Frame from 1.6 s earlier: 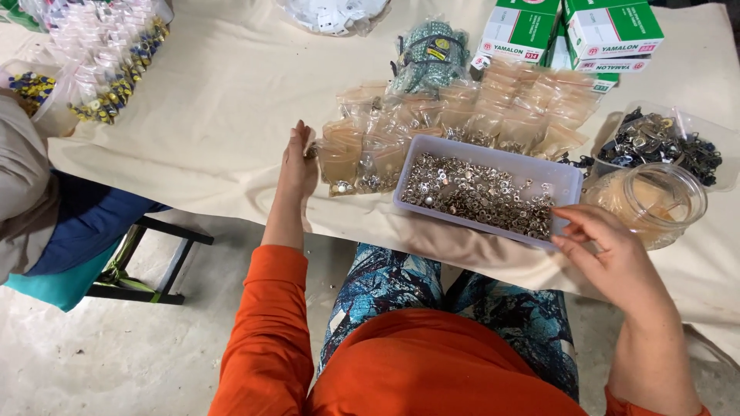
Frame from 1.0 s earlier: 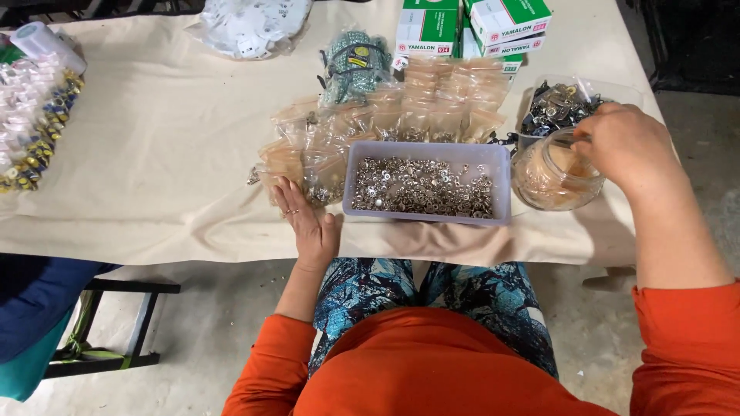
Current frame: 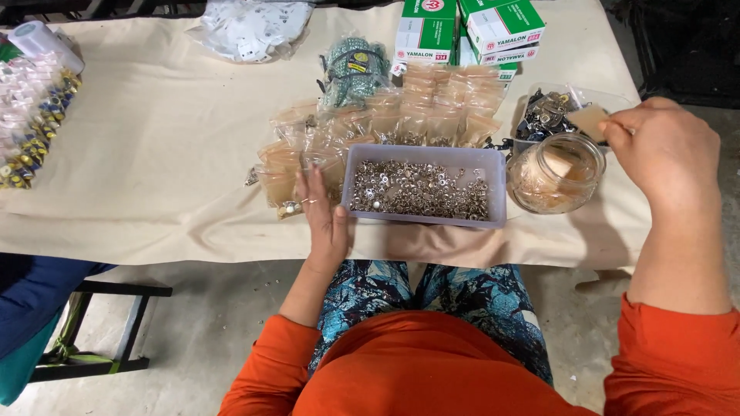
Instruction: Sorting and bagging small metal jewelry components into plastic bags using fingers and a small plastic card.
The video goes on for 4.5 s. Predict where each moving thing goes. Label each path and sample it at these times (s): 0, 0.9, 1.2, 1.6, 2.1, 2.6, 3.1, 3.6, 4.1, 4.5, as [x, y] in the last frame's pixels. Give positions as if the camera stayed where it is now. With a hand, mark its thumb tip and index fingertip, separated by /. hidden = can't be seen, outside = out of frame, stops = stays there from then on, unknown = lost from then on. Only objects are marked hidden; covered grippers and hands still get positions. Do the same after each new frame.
small clear plastic zip bag: [589, 121] [425, 192] [427, 202] [426, 218] [427, 203] [424, 246] [416, 260] [367, 189] [392, 182] [404, 178]
left hand: [338, 208]/[316, 169] [405, 184]/[411, 175] [423, 198]/[416, 191] [432, 211]/[426, 203] [439, 223]/[432, 176] [428, 236]/[453, 221] [430, 263]/[447, 240] [376, 195]/[372, 159] [411, 192]/[399, 160] [420, 192]/[409, 157]
right hand: [612, 126]/[610, 128] [485, 168]/[477, 149] [450, 199]/[446, 176] [435, 219]/[433, 207] [428, 217]/[436, 210] [432, 238]/[428, 236] [427, 266]/[422, 254] [425, 213]/[404, 184] [451, 176]/[442, 168] [444, 158]/[432, 155]

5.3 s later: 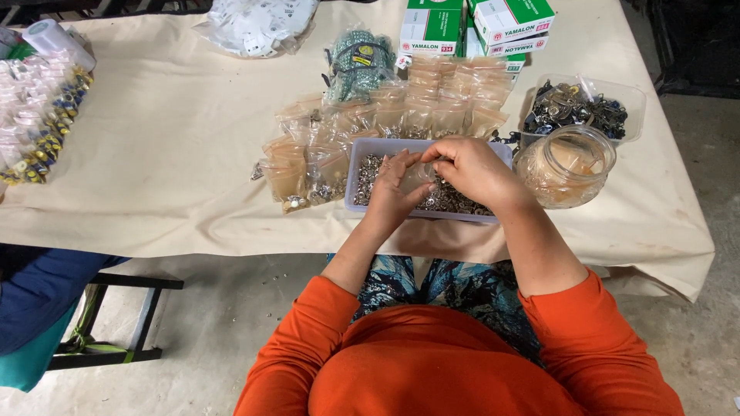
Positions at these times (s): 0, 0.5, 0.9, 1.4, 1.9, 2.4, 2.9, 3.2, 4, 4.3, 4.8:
left hand: [436, 190]/[421, 157] [424, 178]/[408, 150] [427, 183]/[413, 154] [432, 186]/[419, 156] [433, 188]/[419, 157] [429, 184]/[415, 155] stops
right hand: [438, 162]/[427, 164] [442, 192]/[436, 172] [451, 188]/[450, 183] [451, 155]/[448, 147] [441, 156]/[433, 151] [455, 196]/[450, 168] [452, 175]/[445, 174] [452, 161]/[445, 156] [441, 156]/[433, 151] [439, 203]/[431, 183] [455, 168]/[443, 157]

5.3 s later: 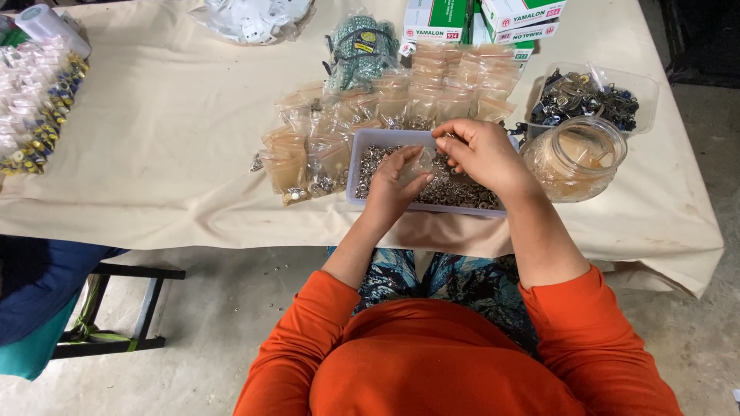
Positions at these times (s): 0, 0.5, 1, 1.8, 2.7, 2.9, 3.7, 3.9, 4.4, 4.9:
small clear plastic zip bag: [416, 165] [413, 169] [413, 168] [381, 150] [412, 168] stops
left hand: [431, 177]/[418, 149] [432, 178]/[418, 151] [434, 177]/[421, 149] [394, 155]/[377, 127] [431, 177]/[418, 149] stops
right hand: [444, 141]/[435, 135] [423, 148]/[415, 141] [426, 154]/[417, 143] [401, 200]/[396, 192] [451, 148]/[441, 136] [439, 148]/[428, 137] [430, 148]/[420, 143] [428, 150]/[417, 145] [454, 191]/[451, 179] [455, 161]/[450, 155]

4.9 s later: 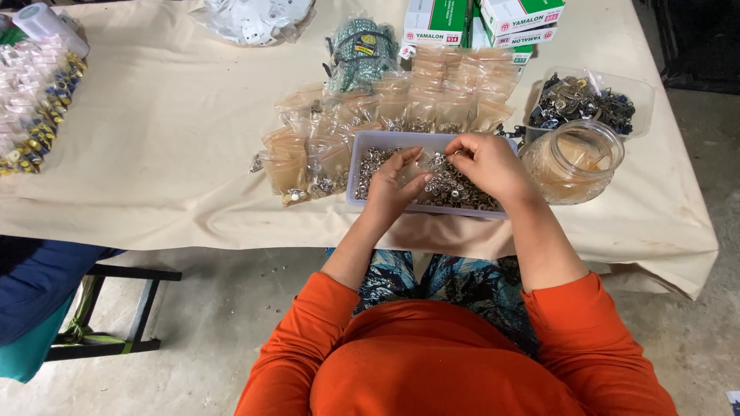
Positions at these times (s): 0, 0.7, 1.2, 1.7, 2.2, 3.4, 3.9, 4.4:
right hand: [455, 161]/[449, 155] [432, 158]/[426, 144] [428, 155]/[421, 148] [427, 154]/[421, 149] [446, 187]/[449, 171] [432, 149]/[426, 149] [423, 152]/[416, 148] [430, 146]/[422, 147]

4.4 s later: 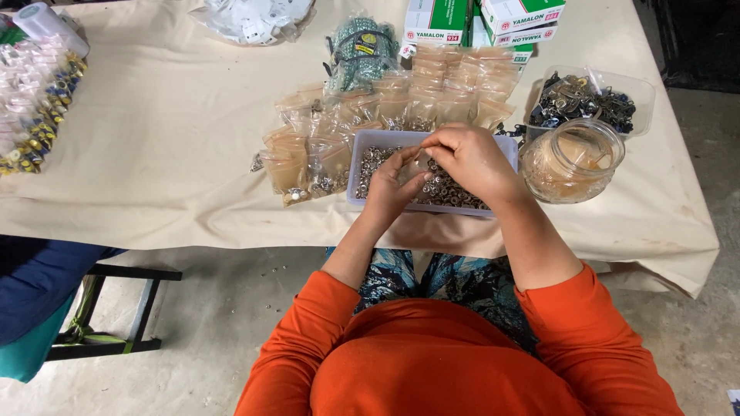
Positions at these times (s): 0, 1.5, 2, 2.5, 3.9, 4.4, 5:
right hand: [431, 147]/[423, 148] [435, 150]/[428, 144] [433, 150]/[425, 143] [458, 189]/[453, 179] [429, 149]/[422, 144] [451, 196]/[446, 177] [445, 161]/[439, 155]

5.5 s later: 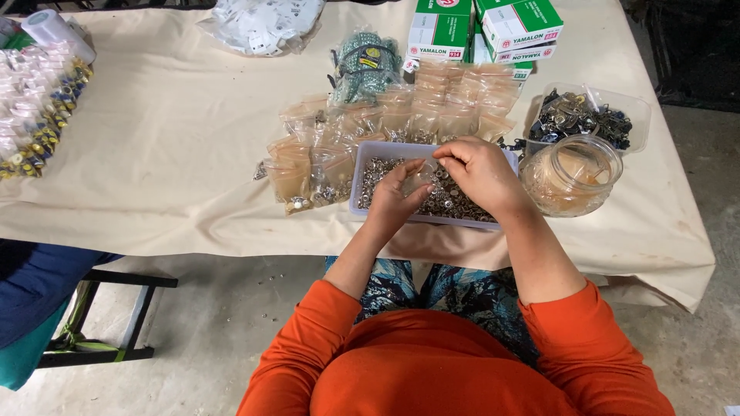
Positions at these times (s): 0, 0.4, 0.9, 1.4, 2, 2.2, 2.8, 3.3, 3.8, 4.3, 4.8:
right hand: [442, 159]/[435, 156] [454, 208]/[450, 199] [451, 159]/[444, 157] [433, 165]/[424, 163] [443, 202]/[433, 195] [456, 179]/[448, 176] [441, 163]/[431, 151] [432, 170]/[425, 166] [462, 213]/[460, 204] [448, 167]/[440, 161] [437, 165]/[429, 160]

